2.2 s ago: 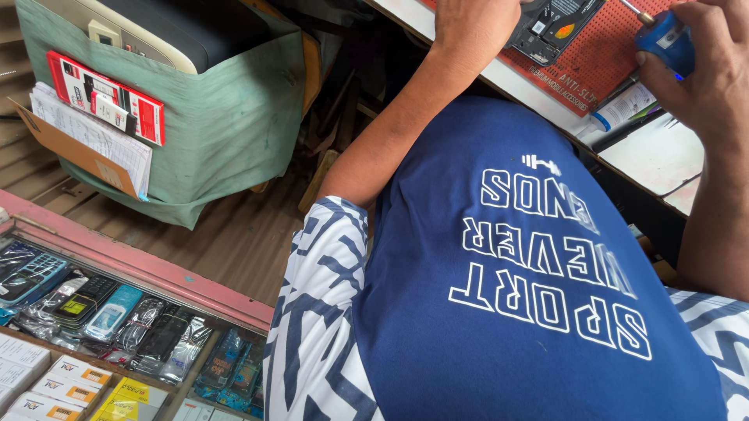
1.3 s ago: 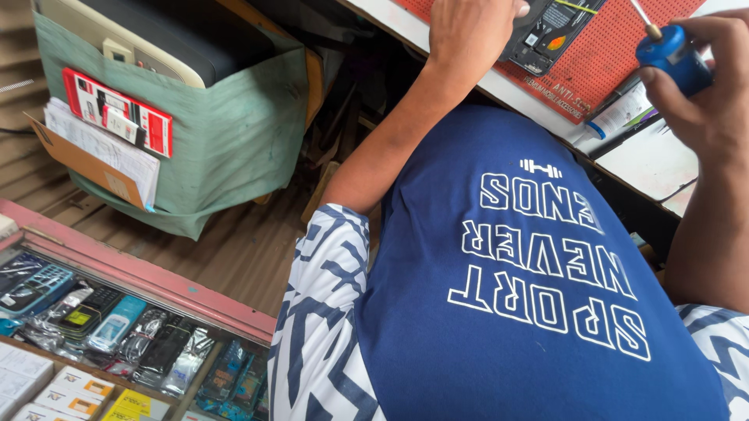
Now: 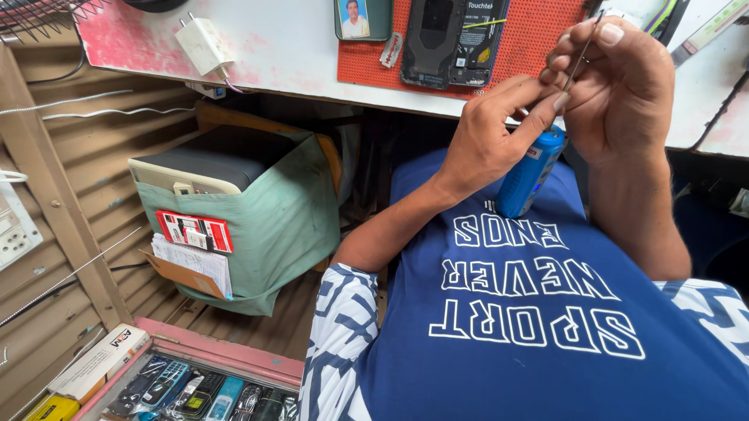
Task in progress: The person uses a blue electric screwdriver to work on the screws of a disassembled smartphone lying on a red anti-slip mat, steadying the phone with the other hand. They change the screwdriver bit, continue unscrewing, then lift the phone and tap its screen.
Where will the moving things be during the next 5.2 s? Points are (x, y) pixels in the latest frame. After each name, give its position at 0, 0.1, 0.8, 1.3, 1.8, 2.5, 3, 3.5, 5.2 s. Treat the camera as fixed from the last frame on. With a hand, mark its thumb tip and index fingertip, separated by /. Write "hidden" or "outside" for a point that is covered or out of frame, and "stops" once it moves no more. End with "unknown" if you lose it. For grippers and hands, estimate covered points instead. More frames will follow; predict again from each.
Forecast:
blue electric screwdriver: (532, 167) (534, 166) (541, 166) (540, 155) (628, 38) outside outside outside outside
left hand: (559, 104)/(563, 94) (562, 106)/(565, 91) (574, 103)/(576, 94) (554, 93)/(560, 80) (466, 75)/(420, 28) (462, 70)/(443, 12) (464, 71)/(443, 20) (462, 70)/(442, 21) (458, 73)/(439, 28)
right hand: (612, 38)/(594, 53) (616, 38)/(604, 59) (684, 8)/(652, 17) (588, 109)/(565, 95) (628, 65)/(636, 30) (622, 2)/outside (617, 4)/outside (615, 7)/outside (608, 15)/outside

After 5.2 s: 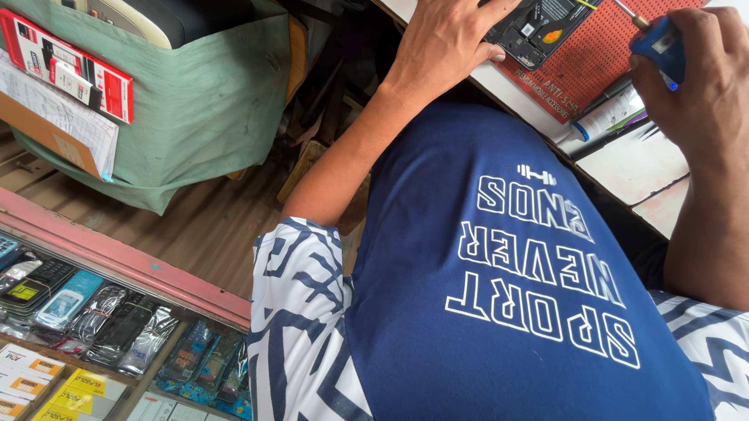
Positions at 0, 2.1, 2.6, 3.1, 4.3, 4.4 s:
blue electric screwdriver: (661, 47) (482, 7) (477, 29) (494, 71) (552, 146) (551, 151)
light blue phone housing in plastic wrap: (68, 299) hidden hidden hidden outside outside
right hand: (653, 74)/(678, 40) (481, 7)/outside (466, 28)/(471, 7) (482, 69)/(486, 47) (547, 146)/(559, 117) (547, 151)/(559, 123)

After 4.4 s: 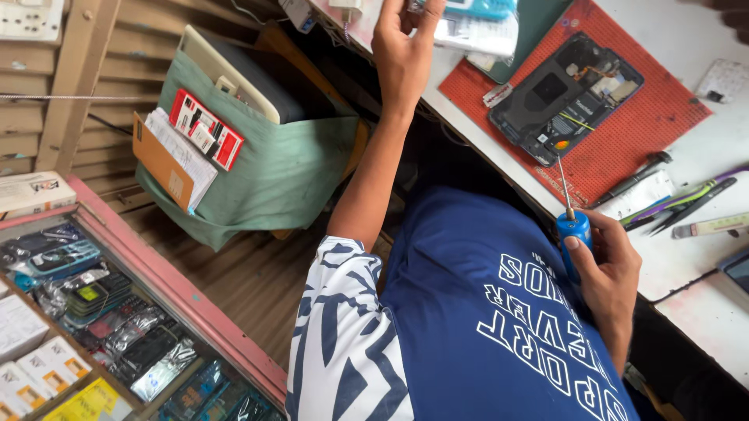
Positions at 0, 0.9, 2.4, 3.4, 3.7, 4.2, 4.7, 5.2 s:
blue electric screwdriver: (573, 239) (644, 177) (645, 167) (629, 166) (632, 165) (630, 170) (637, 176) (639, 175)
light blue phone housing in plastic wrap: (474, 14) hidden hidden outside outside hidden hidden hidden
left hand: outside (506, 169)/(538, 115) (513, 142)/(548, 113) (506, 152)/(537, 115) (510, 147)/(543, 109) (507, 149)/(544, 111) (510, 150)/(546, 116) (515, 148)/(549, 117)
right hand: (569, 238)/(579, 217) (627, 185)/(658, 162) (637, 176)/(661, 160) (611, 177)/(633, 151) (614, 173)/(637, 147) (612, 179)/(634, 151) (617, 181)/(645, 164) (624, 180)/(649, 161)

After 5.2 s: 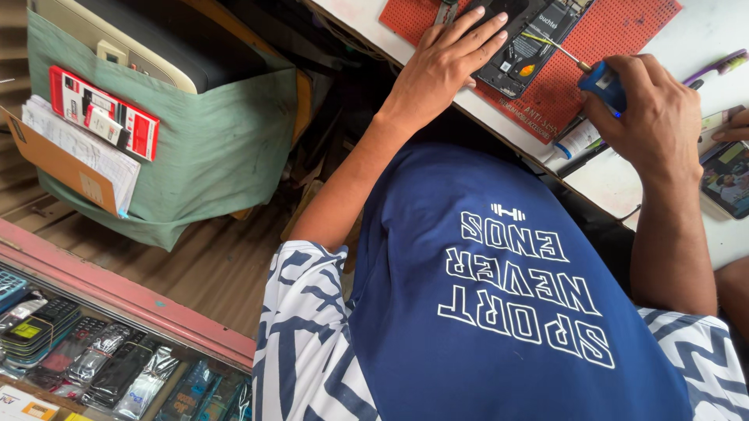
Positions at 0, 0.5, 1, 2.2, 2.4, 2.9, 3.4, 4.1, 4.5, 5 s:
left hand: (471, 76)/(504, 34) (472, 73)/(507, 34) (472, 73)/(504, 36) (470, 62)/(506, 33) (471, 60)/(508, 31) (471, 59)/(505, 33) (474, 62)/(505, 33) (478, 59)/(509, 34) (479, 59)/(508, 32) (480, 70)/(508, 34)

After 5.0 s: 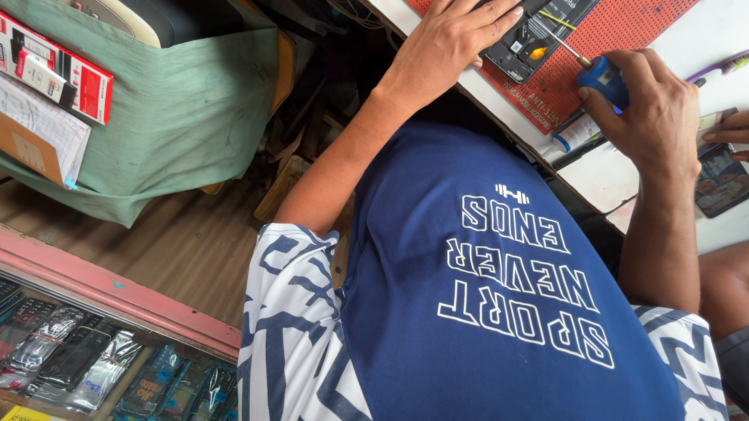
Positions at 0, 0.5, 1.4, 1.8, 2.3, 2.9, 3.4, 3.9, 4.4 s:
blue electric screwdriver: (605, 80) (607, 79) (600, 83) (610, 77) (604, 78) (600, 80) (591, 88) (585, 90) (579, 92)
right hand: (584, 92)/(614, 65) (586, 91)/(617, 64) (581, 95)/(610, 71) (591, 90)/(622, 67) (585, 92)/(614, 65) (582, 91)/(610, 65) (573, 97)/(600, 70) (563, 99)/(592, 74) (558, 101)/(585, 74)

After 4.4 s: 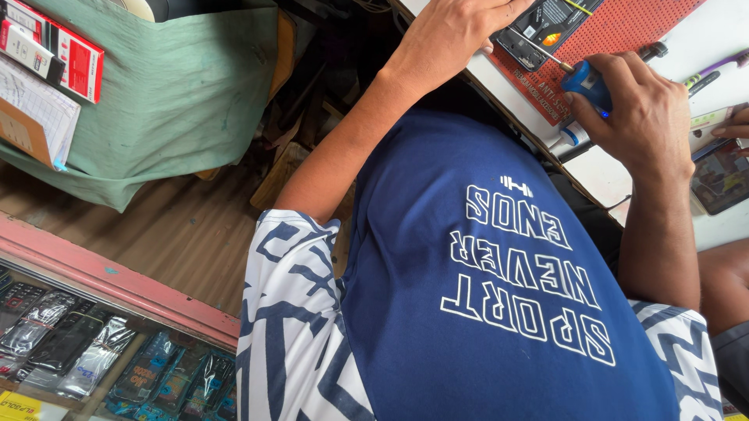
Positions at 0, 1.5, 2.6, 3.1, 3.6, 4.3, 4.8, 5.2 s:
blue electric screwdriver: (589, 85) (608, 59) (607, 47) (601, 52) (599, 55) (605, 55) (574, 75) (597, 92)
right hand: (567, 94)/(596, 67) (600, 70)/(622, 49) (604, 55)/(620, 36) (596, 61)/(610, 38) (592, 65)/(610, 46) (599, 65)/(615, 43) (561, 83)/(581, 56) (573, 101)/(602, 76)

